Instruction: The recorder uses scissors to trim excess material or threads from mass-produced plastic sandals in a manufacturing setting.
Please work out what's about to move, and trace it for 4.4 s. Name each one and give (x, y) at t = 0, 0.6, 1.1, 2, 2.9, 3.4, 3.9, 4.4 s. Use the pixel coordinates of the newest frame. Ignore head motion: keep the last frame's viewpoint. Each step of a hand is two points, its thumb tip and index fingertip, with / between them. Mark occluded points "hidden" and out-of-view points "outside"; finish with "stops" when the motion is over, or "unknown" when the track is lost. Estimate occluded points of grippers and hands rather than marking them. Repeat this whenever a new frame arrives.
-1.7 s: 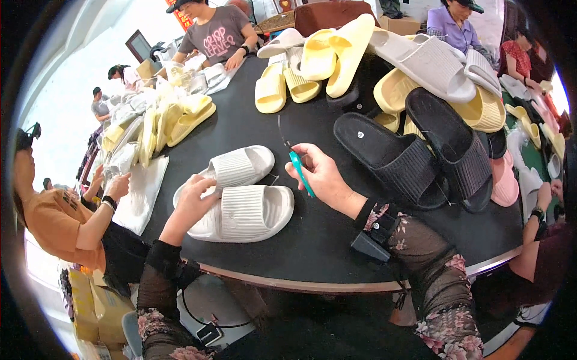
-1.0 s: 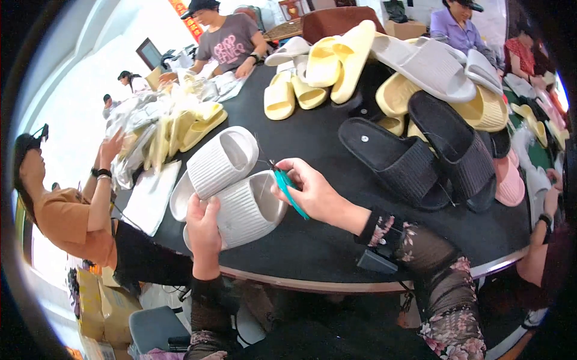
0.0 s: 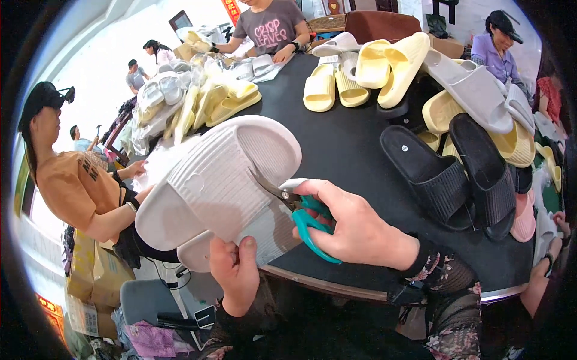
teal-handled scissors: (299, 212) (303, 210) (307, 204) (295, 228) (298, 223) (301, 214) (305, 202) (306, 201)
pair of light grey sandals: (225, 193) (224, 196) (228, 195) (208, 205) (221, 206) (220, 202) (214, 204) (212, 215)
left hand: (245, 239)/(229, 221) (246, 246)/(232, 232) (246, 243)/(231, 227) (201, 247)/(175, 224) (221, 250)/(194, 226) (228, 249)/(200, 225) (233, 252)/(221, 237) (235, 256)/(223, 241)
right hand: (306, 224)/(301, 190) (310, 226)/(304, 189) (314, 221)/(308, 184) (308, 243)/(299, 209) (310, 237)/(306, 205) (315, 229)/(312, 196) (327, 222)/(320, 188) (330, 217)/(327, 193)

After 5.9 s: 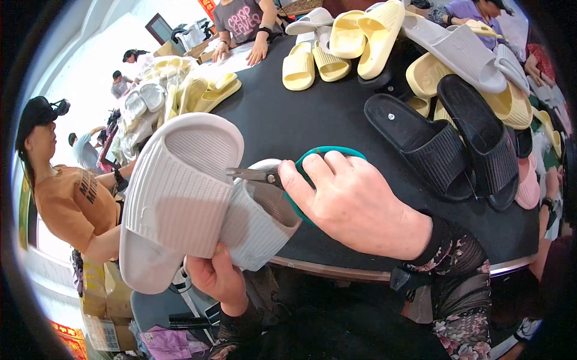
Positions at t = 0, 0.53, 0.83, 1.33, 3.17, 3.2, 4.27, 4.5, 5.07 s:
teal-handled scissors: (279, 178) (277, 181) (280, 171) (316, 136) (463, 166) (462, 164) (447, 158) (444, 158) (431, 159)
pair of light grey sandals: (203, 205) (202, 208) (198, 210) (179, 206) (409, 121) (407, 124) (417, 115) (419, 109) (420, 105)
left hand: (213, 248)/(202, 231) (214, 247)/(204, 232) (210, 245)/(202, 234) (189, 221)/(182, 209) (385, 176)/(393, 121) (384, 176)/(392, 122) (408, 161)/(427, 110) (411, 152)/(431, 103) (406, 138)/(426, 99)
right hand: (309, 194)/(303, 169) (313, 197)/(297, 171) (313, 188)/(302, 160) (339, 154)/(327, 118) (448, 175)/(460, 141) (448, 175)/(460, 141) (435, 163)/(439, 139) (434, 166)/(438, 143) (423, 164)/(427, 144)

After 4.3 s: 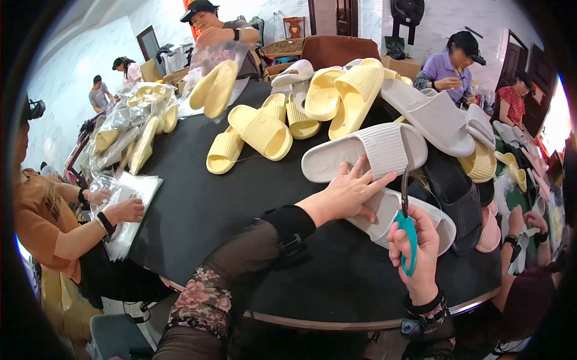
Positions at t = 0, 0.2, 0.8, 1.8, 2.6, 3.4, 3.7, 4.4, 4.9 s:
teal-handled scissors: (406, 225) (404, 225) (391, 223) (378, 231) (370, 230) (365, 232) (363, 235) (317, 250) (312, 249)
pair of yellow sandals: (248, 138) (248, 138) (248, 138) (253, 136) (238, 193) (236, 199) (249, 247) (238, 292) (237, 294)
left hand: (369, 222)/(392, 175) (372, 213)/(396, 168) (368, 200)/(391, 164) (253, 142)/(243, 137) (227, 192)/(229, 184) (230, 191)/(223, 193) (239, 254)/(231, 244) (240, 326)/(227, 310) (243, 326)/(231, 310)
right hand: (394, 231)/(400, 207) (393, 233)/(399, 210) (383, 229)/(388, 209) (370, 239)/(374, 220) (361, 238)/(367, 218) (355, 242)/(361, 222) (355, 245)/(358, 223) (329, 261)/(328, 241) (325, 250)/(325, 244)

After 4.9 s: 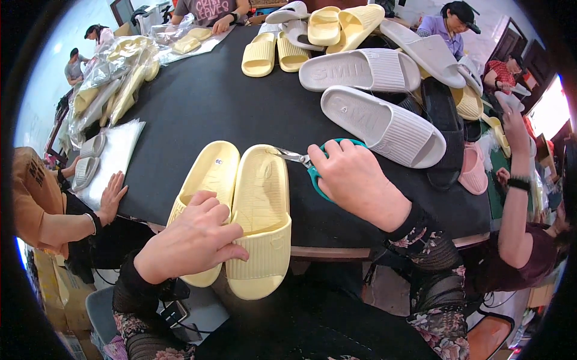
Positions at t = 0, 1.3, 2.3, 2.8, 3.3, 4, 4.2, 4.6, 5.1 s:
teal-handled scissors: (312, 165) (306, 165) (304, 162) (300, 159) (306, 159) (304, 156) (305, 154) (310, 152) (298, 182)
pair of yellow sandals: (236, 218) (239, 222) (240, 221) (239, 223) (240, 220) (240, 186) (243, 185) (240, 166) (209, 153)
left hand: (244, 258)/(230, 240) (243, 255)/(229, 238) (245, 254)/(231, 235) (243, 253)/(228, 235) (240, 249)/(229, 233) (221, 174)/(227, 163) (232, 173)/(245, 164) (226, 173)/(229, 146) (217, 179)/(193, 152)
right hand: (325, 166)/(326, 159) (319, 170)/(318, 160) (326, 172)/(321, 159) (322, 170)/(315, 154) (323, 165)/(321, 156) (315, 166)/(313, 144) (312, 165)/(309, 137) (307, 165)/(307, 138) (301, 193)/(297, 166)

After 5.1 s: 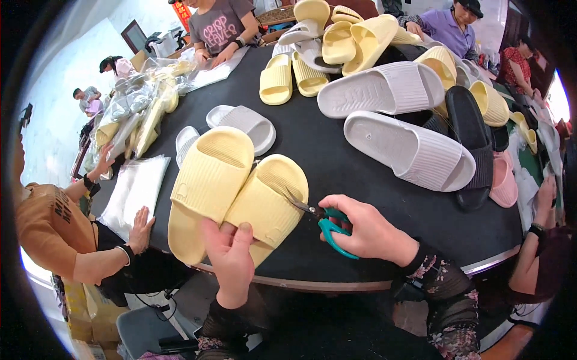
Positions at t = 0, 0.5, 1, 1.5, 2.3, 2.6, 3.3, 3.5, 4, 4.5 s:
teal-handled scissors: (325, 220) (324, 218) (324, 217) (325, 214) (341, 185) (342, 184) (341, 183) (343, 181) (352, 178) (330, 199)
pair of yellow sandals: (234, 198) (238, 203) (248, 207) (251, 209) (247, 212) (248, 215) (249, 216) (249, 217) (243, 208) (233, 215)
left hand: (245, 224)/(219, 197) (263, 249)/(259, 228) (278, 260)/(257, 227) (277, 259)/(258, 229) (286, 259)/(271, 232) (289, 261)/(275, 235) (291, 262)/(278, 237) (292, 263)/(280, 237) (271, 254)/(250, 230) (250, 243)/(220, 218)
right hand: (329, 232)/(323, 205) (328, 231)/(324, 198) (329, 234)/(326, 199) (329, 232)/(327, 201) (347, 202)/(354, 170) (350, 203)/(355, 171) (351, 200)/(355, 168) (353, 198)/(358, 166) (353, 196)/(362, 166) (340, 212)/(339, 187)

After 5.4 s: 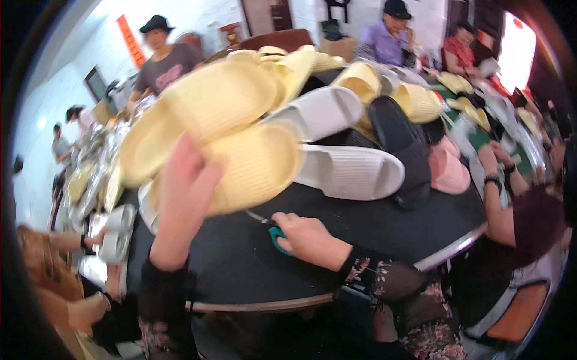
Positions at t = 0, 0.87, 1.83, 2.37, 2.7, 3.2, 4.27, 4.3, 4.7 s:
teal-handled scissors: (273, 231) (283, 226) (279, 232) (268, 235) (260, 248) (260, 252) (263, 244) stops
pair of yellow sandals: (212, 139) (341, 111) stops
pair of light grey sandals: hidden (178, 189) (195, 193) (197, 217) (179, 233) (186, 237) (196, 236) (197, 236) (205, 236)
left hand: (221, 157)/(215, 137) (168, 176)/(162, 167) (185, 181)/(182, 181) (185, 236)/(174, 217) (183, 262)/(156, 245) (196, 270)/(162, 256) (219, 287)/(184, 261) (221, 288)/(186, 260) (226, 288)/(196, 264)
right hand: (281, 238)/(279, 219) (291, 235)/(287, 217) (285, 239)/(282, 220) (271, 248)/(267, 221) (269, 259)/(261, 235) (269, 264)/(260, 240) (272, 257)/(263, 228) stops

